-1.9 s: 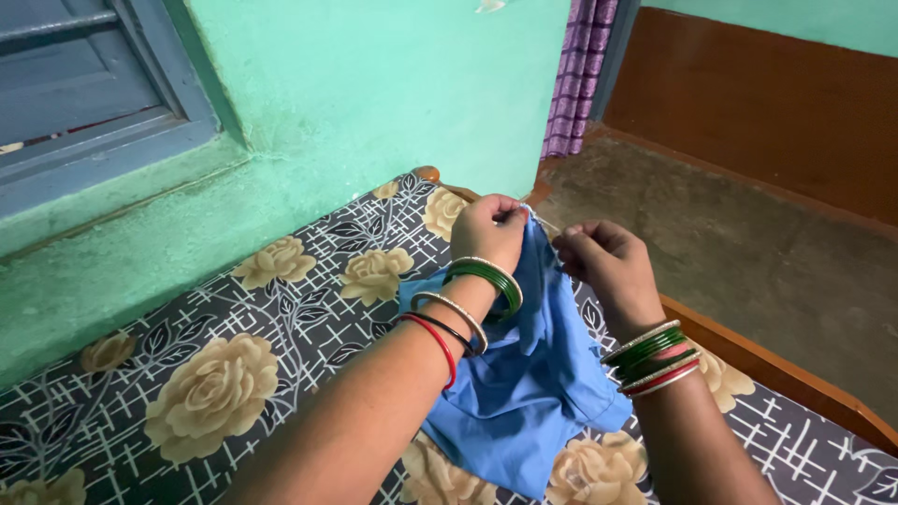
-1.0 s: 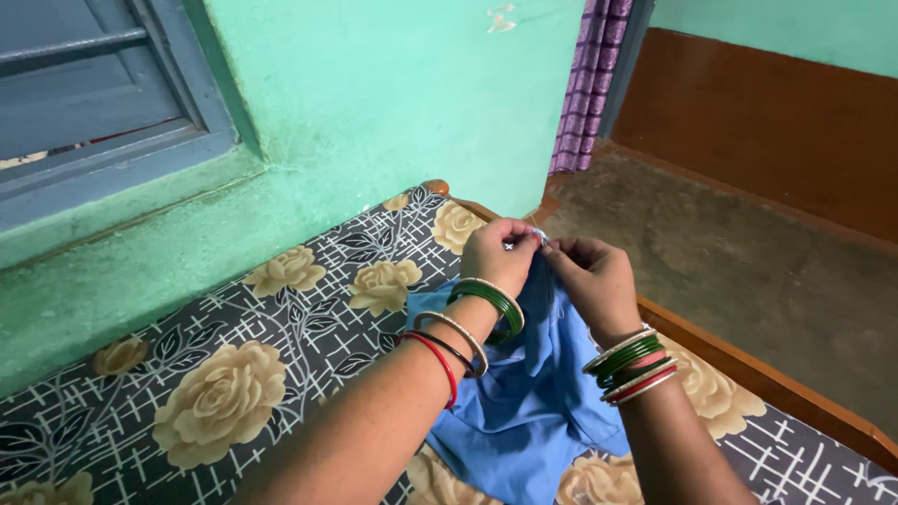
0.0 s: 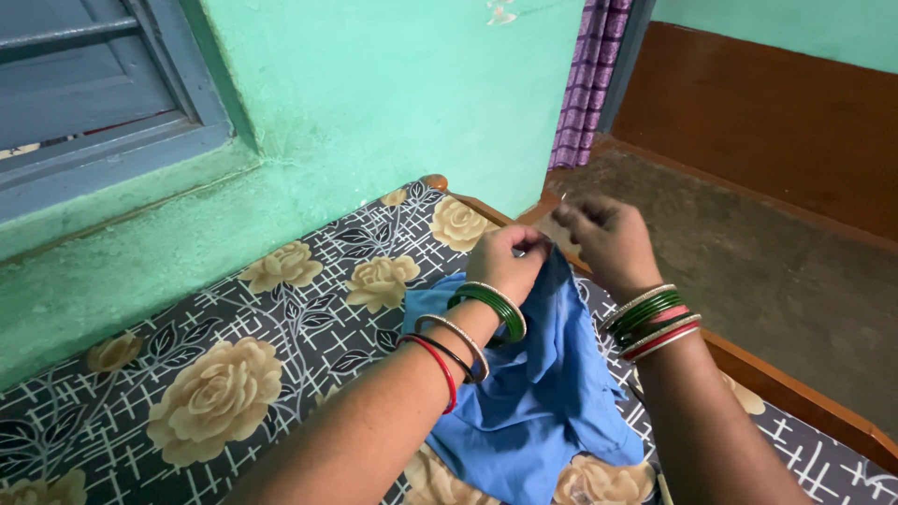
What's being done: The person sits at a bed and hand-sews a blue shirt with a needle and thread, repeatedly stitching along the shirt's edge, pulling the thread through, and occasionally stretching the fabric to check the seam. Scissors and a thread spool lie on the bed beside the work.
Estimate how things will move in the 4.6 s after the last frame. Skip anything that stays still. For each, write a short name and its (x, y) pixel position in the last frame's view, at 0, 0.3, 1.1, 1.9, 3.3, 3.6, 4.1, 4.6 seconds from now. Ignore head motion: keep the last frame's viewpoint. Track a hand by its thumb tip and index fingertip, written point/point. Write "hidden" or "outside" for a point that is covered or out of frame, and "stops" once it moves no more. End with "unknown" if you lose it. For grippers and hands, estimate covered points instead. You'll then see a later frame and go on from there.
sewing needle with white thread: (563, 202) (594, 144) (591, 183) (552, 273) (639, 115) (621, 101) (605, 121) (566, 244)
left hand: (547, 244)/(540, 243) (553, 263)/(546, 261) (547, 273)/(545, 267) (546, 277)/(545, 271) (548, 299)/(547, 296) (553, 323)/(551, 320) (536, 328)/(529, 331) (530, 307)/(528, 301)
right hand: (563, 212)/(561, 213) (601, 151)/(595, 146) (591, 206)/(582, 196) (560, 278)/(565, 271) (647, 123)/(638, 131) (630, 111)/(621, 116) (615, 129)/(603, 136) (568, 258)/(561, 254)

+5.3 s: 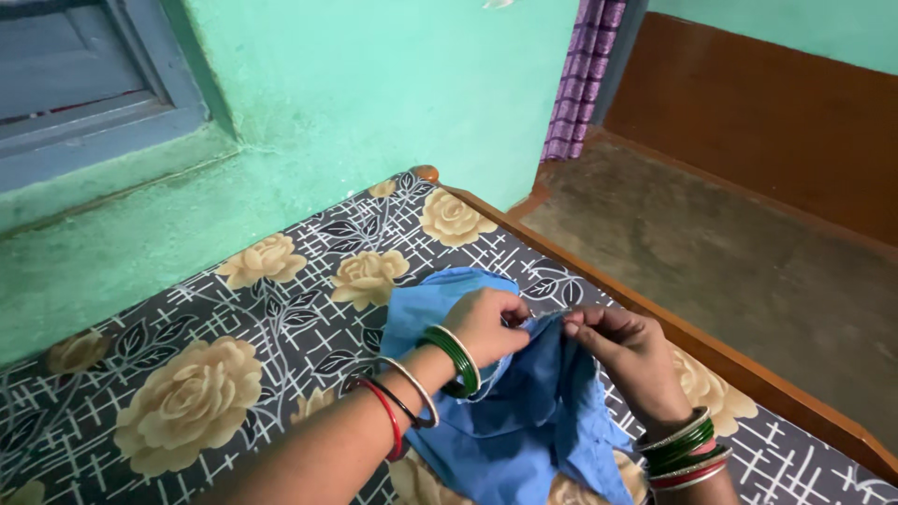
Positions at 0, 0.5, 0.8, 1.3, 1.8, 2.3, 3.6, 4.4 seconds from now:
blue shirt: (512, 393) (513, 397) (503, 395) (499, 384) (492, 386) stops
sewing needle with white thread: (568, 321) (587, 337) (579, 351) (579, 368) (580, 363) (526, 443) (546, 371) (558, 358)
left hand: (527, 336)/(525, 321) (515, 322)/(518, 319) (522, 339)/(524, 333) (531, 358)/(524, 352) (531, 368)/(535, 364) stops
right hand: (578, 332)/(569, 321) (595, 347)/(587, 339) (588, 362)/(580, 354) (589, 380)/(585, 372) (590, 375)/(584, 364) (536, 450)/(531, 446) (550, 384)/(547, 384) (569, 364)/(567, 358)

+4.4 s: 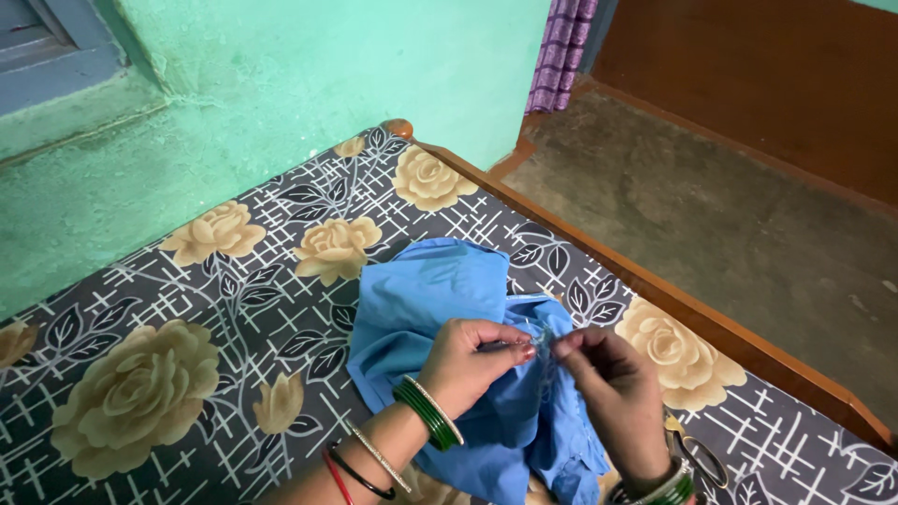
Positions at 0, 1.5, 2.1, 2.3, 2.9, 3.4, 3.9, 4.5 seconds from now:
blue shirt: (477, 376) (477, 378) (478, 375) (477, 376) (480, 382) (477, 381) (482, 383) (496, 389)
sewing needle with white thread: (553, 344) (530, 348) (630, 342) (613, 353) (505, 304) (515, 232) (485, 268) (455, 152)
left hand: (528, 352)/(530, 345) (516, 345)/(517, 339) (436, 297)/(435, 294) (439, 292)/(438, 289) (498, 322)/(500, 314) (510, 333)/(506, 328) (509, 331)/(510, 326) (525, 256)/(506, 260)
right hand: (566, 351)/(564, 343) (544, 370)/(540, 368) (636, 336)/(645, 362) (621, 362)/(620, 368) (515, 311)/(514, 292) (519, 242)/(516, 242) (492, 277)/(491, 277) (464, 178)/(460, 168)

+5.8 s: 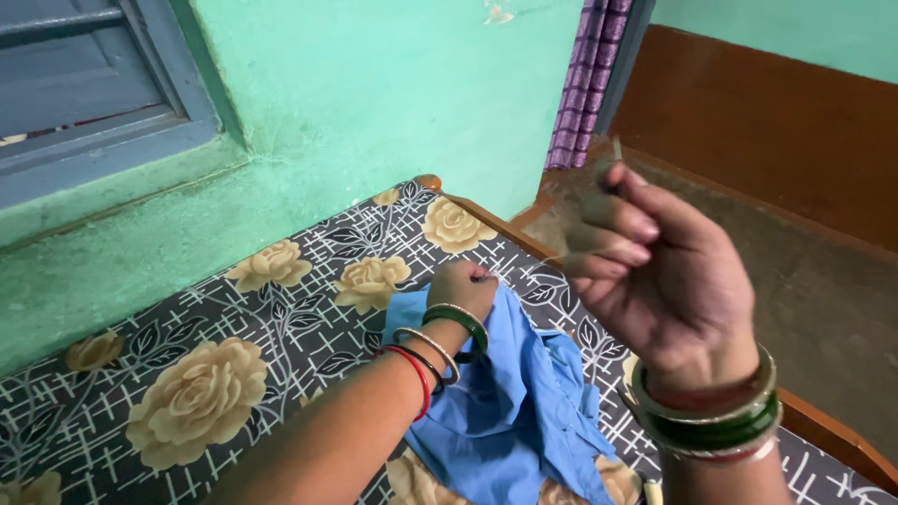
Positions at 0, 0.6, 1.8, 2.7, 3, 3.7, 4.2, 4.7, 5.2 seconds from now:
sewing needle with white thread: (617, 154) (506, 293) (627, 187) (539, 328) (540, 329) (534, 336) (562, 330) (576, 325) (581, 325)
left hand: (497, 278)/(490, 281) (498, 282)/(493, 280) (517, 298)/(508, 296) (511, 327)/(509, 322) (514, 331)/(516, 324) (521, 330)/(528, 325) (516, 355)/(511, 332) (497, 319)/(501, 318) (521, 329)/(511, 325)
right hand: (640, 182)/(629, 189) (514, 304)/(523, 300) (605, 190)/(601, 194) (547, 340)/(539, 328) (550, 338)/(546, 330) (540, 347)/(533, 341) (569, 338)/(563, 329) (585, 331)/(577, 321) (591, 332)/(584, 322)

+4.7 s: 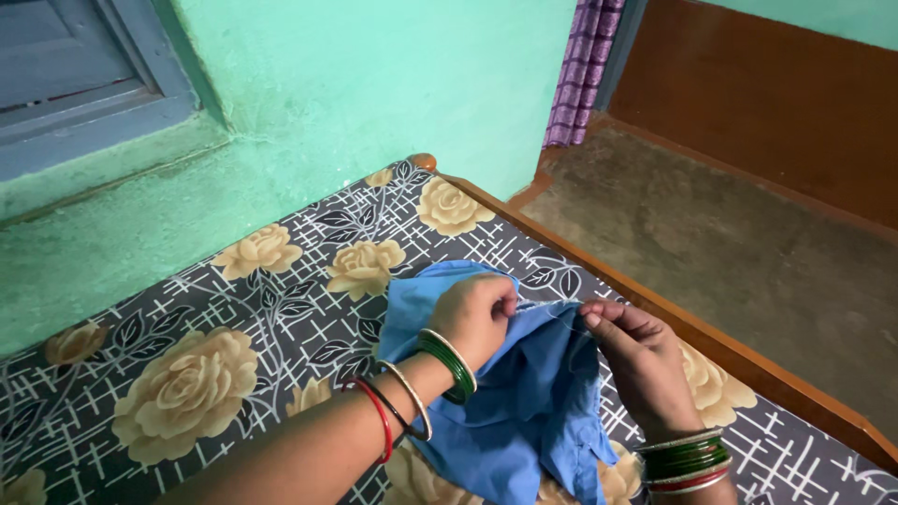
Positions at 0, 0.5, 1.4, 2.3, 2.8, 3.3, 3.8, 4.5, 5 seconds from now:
sewing needle with white thread: (586, 314) (592, 314) (598, 315) (574, 322) (583, 321) (557, 343) (557, 342) (555, 330) (559, 327)
left hand: (500, 307)/(505, 307) (527, 320)/(516, 315) (540, 326)/(527, 320) (523, 306)/(531, 314) (542, 328)/(541, 325) stops
right hand: (596, 321)/(588, 310) (602, 322)/(594, 311) (608, 321)/(599, 310) (583, 333)/(576, 320) (589, 329)/(585, 318) (563, 357)/(563, 351) (562, 357)/(561, 352) (566, 339)/(567, 326) (573, 337)/(565, 335)

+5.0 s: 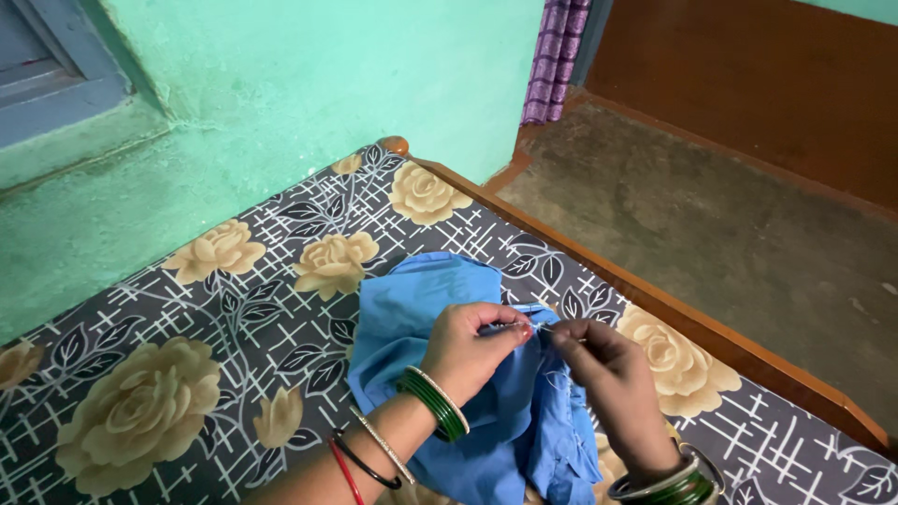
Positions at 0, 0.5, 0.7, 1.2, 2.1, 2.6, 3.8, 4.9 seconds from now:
blue shirt: (477, 382) (474, 386) (476, 387) (477, 386) (477, 391) (479, 384) (477, 371) (476, 358)
sewing needle with white thread: (546, 330) (538, 322) (537, 330) (538, 312) (513, 300) (583, 88) outside outside
left hand: (526, 332)/(526, 329) (533, 349)/(531, 339) (520, 325)/(517, 320) (520, 325)/(524, 319) (520, 321)/(520, 313) (517, 331)/(509, 329) (512, 358)/(502, 354) (510, 361)/(502, 357)
right hand: (562, 341)/(553, 338) (546, 327)/(555, 323) (549, 344)/(557, 337) (558, 326)/(559, 301) (522, 299)/(520, 288) (573, 106)/(555, 96) outside outside

